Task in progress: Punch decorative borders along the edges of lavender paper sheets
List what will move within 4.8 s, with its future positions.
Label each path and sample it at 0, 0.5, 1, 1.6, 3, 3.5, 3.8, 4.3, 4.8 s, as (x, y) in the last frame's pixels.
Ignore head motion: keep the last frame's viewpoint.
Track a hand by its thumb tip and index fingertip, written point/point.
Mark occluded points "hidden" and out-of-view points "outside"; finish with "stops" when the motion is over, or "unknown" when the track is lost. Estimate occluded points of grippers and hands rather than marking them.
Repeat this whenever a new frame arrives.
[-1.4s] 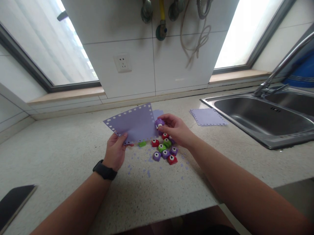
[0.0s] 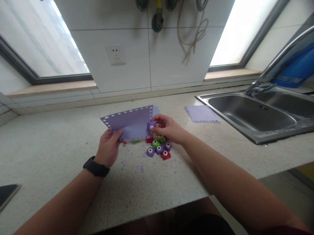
lavender paper sheet with punched border: (130, 123) (131, 124) (131, 124) (131, 124) (129, 129) (127, 130) (129, 129) (131, 121) (123, 117)
purple craft punch: (152, 125) (152, 126) (152, 126) (153, 126) (157, 132) (157, 135) (157, 134) (160, 121) (157, 122)
left hand: (124, 130)/(121, 127) (124, 131)/(121, 127) (124, 131)/(122, 127) (124, 131)/(122, 128) (125, 135)/(121, 133) (126, 135)/(123, 134) (126, 135)/(123, 134) (126, 132)/(125, 129) (121, 129)/(119, 127)
right hand: (149, 131)/(152, 122) (149, 132)/(151, 123) (149, 132)/(151, 124) (149, 131)/(152, 125) (152, 142)/(159, 131) (152, 144)/(160, 133) (150, 143)/(159, 132) (155, 124)/(158, 121) (152, 123)/(154, 121)

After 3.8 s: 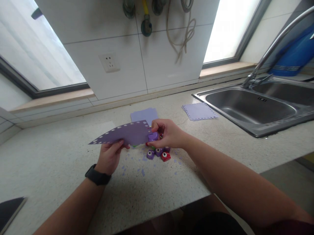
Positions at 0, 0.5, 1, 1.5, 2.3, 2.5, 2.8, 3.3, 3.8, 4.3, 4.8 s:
lavender paper sheet with punched border: (127, 134) (129, 125) (121, 122) (115, 122) (110, 123) (103, 114) (116, 111) (131, 115) (137, 116) stops
purple craft punch: (153, 136) (156, 124) (153, 125) hidden hidden hidden (151, 137) stops
green craft punch: (136, 147) (136, 147) (136, 147) (136, 147) (135, 148) (134, 147) (155, 128) (167, 113) (166, 113) (167, 115) (166, 117)
left hand: (124, 140)/(121, 139) (124, 137)/(123, 134) (119, 134)/(118, 132) (116, 134)/(113, 132) (110, 135)/(109, 134) (108, 127)/(104, 126) (120, 121)/(116, 120) (130, 124)/(127, 125) (134, 125)/(132, 124) (134, 126)/(133, 126) (134, 127)/(133, 128)
right hand: (148, 146)/(156, 134) (152, 127)/(155, 123) (149, 126)/(151, 123) (145, 137)/(151, 136) (135, 151)/(134, 144) (136, 150)/(134, 146) (154, 134)/(152, 128) (168, 110)/(167, 111) (167, 114)/(164, 113) (166, 117)/(163, 115) (164, 119)/(162, 116)

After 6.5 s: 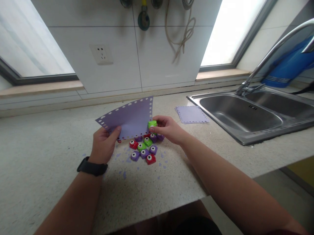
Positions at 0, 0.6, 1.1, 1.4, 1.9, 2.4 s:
right hand: (149, 130)/(149, 125) (149, 132)/(150, 127) (149, 136)/(152, 129) (149, 136)/(152, 129) (149, 135)/(153, 129) (150, 135)/(154, 129)

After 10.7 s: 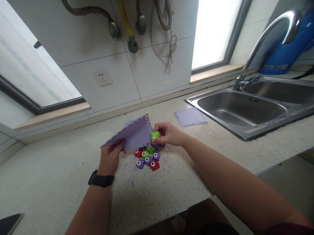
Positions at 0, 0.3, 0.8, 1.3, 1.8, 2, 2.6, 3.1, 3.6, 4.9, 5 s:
lavender paper sheet with punched border: (132, 134) (123, 127) (116, 124) (104, 123) (98, 124) (99, 123) (110, 123) (112, 125) (116, 125) (119, 125) (118, 125)
green craft punch: (155, 136) (154, 129) (153, 132) (143, 132) (129, 152) stops
left hand: (127, 141)/(125, 140) (121, 137)/(120, 136) (117, 135)/(116, 133) (110, 135)/(107, 132) (106, 135)/(102, 133) (107, 135)/(102, 133) (113, 135)/(110, 132) (115, 136)/(114, 134) (117, 136)/(115, 133) (119, 135)/(118, 132) (119, 136)/(118, 132)
right hand: (151, 143)/(155, 136) (150, 131)/(151, 128) (153, 129)/(153, 132) (144, 129)/(143, 128) (126, 151)/(127, 150) (128, 148)/(127, 149) (154, 133)/(153, 135) (151, 137)/(152, 140) (153, 137)/(153, 140) (151, 143)/(149, 142) (152, 145)/(150, 142)

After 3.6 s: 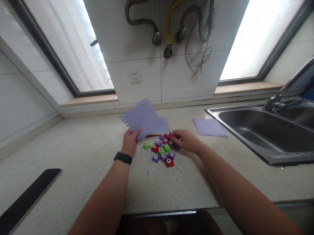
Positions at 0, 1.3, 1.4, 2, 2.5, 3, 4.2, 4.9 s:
lavender paper sheet with punched border: (141, 119) (144, 120) (143, 120) (147, 122) (149, 122) stops
red craft punch: (166, 142) (166, 142) (166, 142) (172, 133) (176, 125) (174, 127) (171, 132) (171, 134)
left hand: (141, 129)/(139, 126) (143, 129)/(141, 126) (143, 129)/(141, 126) (146, 131)/(144, 127) (149, 132)/(145, 127) stops
right hand: (171, 138)/(170, 140) (168, 143)/(166, 141) (168, 145)/(167, 142) (173, 132)/(174, 132) (178, 123)/(178, 122) (175, 126)/(176, 125) (169, 134)/(168, 131) (169, 135)/(169, 132)

